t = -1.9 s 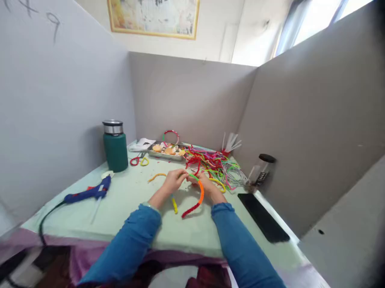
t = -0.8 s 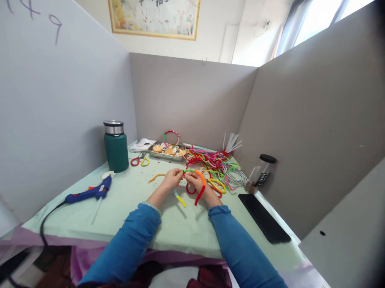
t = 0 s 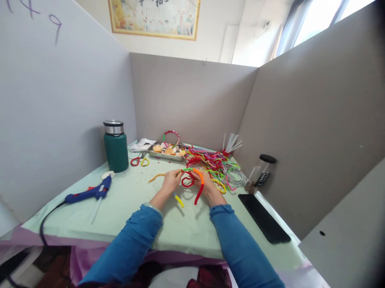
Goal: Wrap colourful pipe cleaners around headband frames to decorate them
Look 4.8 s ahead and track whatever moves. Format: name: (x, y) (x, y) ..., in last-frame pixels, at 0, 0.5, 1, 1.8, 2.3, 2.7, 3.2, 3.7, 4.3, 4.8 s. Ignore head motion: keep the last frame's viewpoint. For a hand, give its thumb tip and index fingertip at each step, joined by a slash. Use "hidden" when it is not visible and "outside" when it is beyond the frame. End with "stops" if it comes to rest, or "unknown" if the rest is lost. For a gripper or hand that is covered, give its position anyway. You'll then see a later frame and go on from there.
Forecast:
multicoloured wrapped headband: (187, 170) (186, 172) (192, 181) (190, 179) (193, 181) (193, 181) (196, 183) (195, 178) (194, 180) (197, 184)
red pipe cleaner: (187, 181) (185, 182) (191, 175) (189, 171) (190, 173) (190, 174) (192, 175) (192, 173) (191, 170) (194, 173)
left hand: (182, 173)/(184, 178) (181, 173)/(183, 175) (189, 179)/(188, 185) (187, 178)/(184, 185) (192, 180)/(187, 186) (192, 182)/(187, 187) (194, 182)/(188, 188) (191, 176)/(189, 183) (191, 178)/(188, 185) (193, 181)/(189, 189)

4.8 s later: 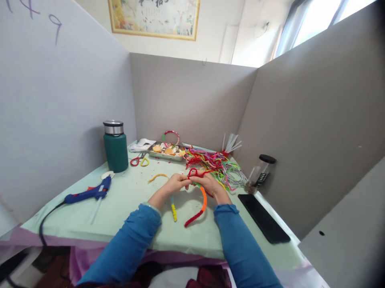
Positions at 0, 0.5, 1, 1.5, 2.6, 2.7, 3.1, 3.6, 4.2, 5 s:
multicoloured wrapped headband: (196, 184) (198, 186) (197, 186) (197, 185) (190, 176) stops
red pipe cleaner: (194, 173) (195, 173) (196, 174) (196, 173) (192, 171) (191, 171) (191, 171) (189, 171) (188, 171) (187, 168)
left hand: (192, 181)/(188, 189) (193, 184)/(191, 191) (193, 185)/(192, 190) (194, 184)/(191, 190) (186, 176)/(186, 179) (186, 175)/(187, 179) (188, 178)/(185, 183) (191, 180)/(188, 182) (192, 180)/(189, 181) (190, 176)/(189, 176)
right hand: (193, 180)/(191, 181) (192, 181)/(192, 182) (191, 180)/(193, 182) (191, 179)/(193, 182) (198, 172)/(194, 172) (195, 173)/(194, 172) (195, 170)/(195, 168) (194, 170)/(193, 168) (192, 170)/(192, 168) (191, 175)/(190, 179)

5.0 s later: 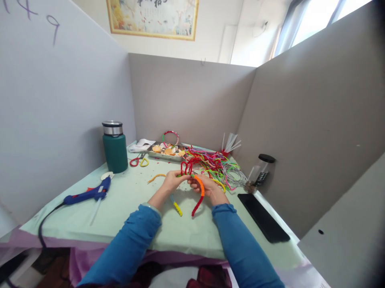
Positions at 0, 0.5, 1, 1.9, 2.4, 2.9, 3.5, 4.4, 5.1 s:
multicoloured wrapped headband: (191, 176) (192, 176) (192, 177) (191, 177) (186, 177) (192, 184) (191, 187) (189, 177) (186, 177)
red pipe cleaner: (186, 168) (187, 168) (187, 169) (188, 169) (186, 170) (188, 174) (190, 177) (187, 170) (185, 171)
left hand: (190, 176)/(189, 176) (190, 176)/(189, 176) (190, 176)/(188, 178) (190, 177)/(189, 180) (189, 177)/(185, 182) (190, 183)/(184, 185) (189, 187)/(183, 188) (190, 177)/(186, 180) (190, 173)/(187, 178)

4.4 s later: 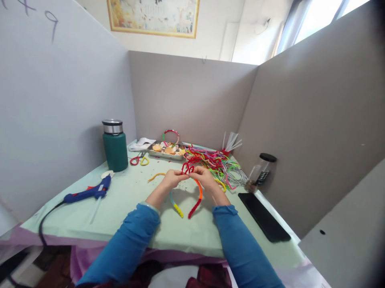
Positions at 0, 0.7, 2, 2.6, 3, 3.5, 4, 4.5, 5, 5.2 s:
multicoloured wrapped headband: (189, 176) (186, 176) (187, 176) (189, 177) (190, 178) (195, 180) (196, 183) (196, 185) (191, 182) (191, 184)
red pipe cleaner: (188, 169) (186, 170) (187, 171) (189, 170) (189, 170) (195, 174) (197, 176) (198, 180) (194, 174) (194, 175)
right hand: (190, 174)/(193, 175) (189, 175)/(191, 177) (190, 173)/(192, 176) (192, 172)/(191, 165) (191, 171)/(191, 172) (200, 167)/(198, 169) (191, 176)/(193, 178) (192, 178)/(195, 180) (193, 180)/(191, 177) (195, 182)/(193, 180)

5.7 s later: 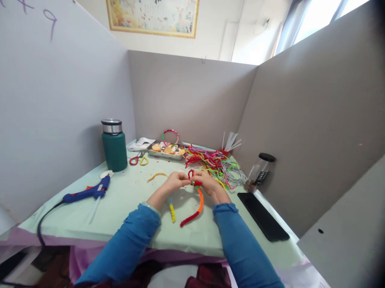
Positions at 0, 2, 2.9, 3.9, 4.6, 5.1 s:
multicoloured wrapped headband: (194, 185) (193, 183) (191, 177) (195, 189) stops
red pipe cleaner: (194, 178) (190, 176) (186, 170) (192, 181) stops
left hand: (192, 182)/(189, 183) (194, 182)/(191, 184) (190, 176)/(186, 180) (193, 185)/(189, 190) stops
right hand: (191, 180)/(193, 181) (192, 177)/(192, 177) (192, 173)/(187, 171) (189, 174)/(191, 179) (191, 181)/(185, 175) (192, 180)/(186, 179)

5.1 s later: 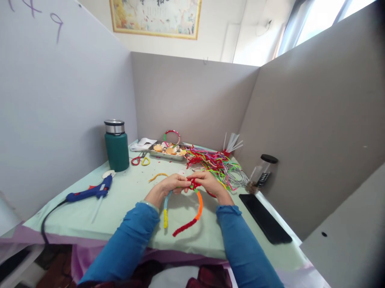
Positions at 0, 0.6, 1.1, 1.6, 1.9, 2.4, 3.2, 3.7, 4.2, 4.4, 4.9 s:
multicoloured wrapped headband: (195, 190) (195, 188) (190, 174) (188, 174) (184, 176) (182, 181) (184, 183) stops
red pipe cleaner: (193, 183) (193, 179) (187, 167) (188, 168) (187, 172) (187, 176) (188, 178) stops
left hand: (192, 183)/(187, 191) (192, 181)/(186, 189) (187, 170)/(183, 177) (188, 171)/(186, 175) (186, 168)/(186, 172) (187, 173)/(188, 174) (186, 174)/(185, 172) (184, 177)/(188, 174) (183, 179)/(188, 178) (182, 179)/(185, 178) (186, 175)/(187, 172)
right hand: (193, 180)/(187, 179) (190, 176)/(189, 180) (193, 169)/(191, 173) (191, 174)/(191, 173) (190, 176)/(191, 177) (189, 184)/(186, 179) stops

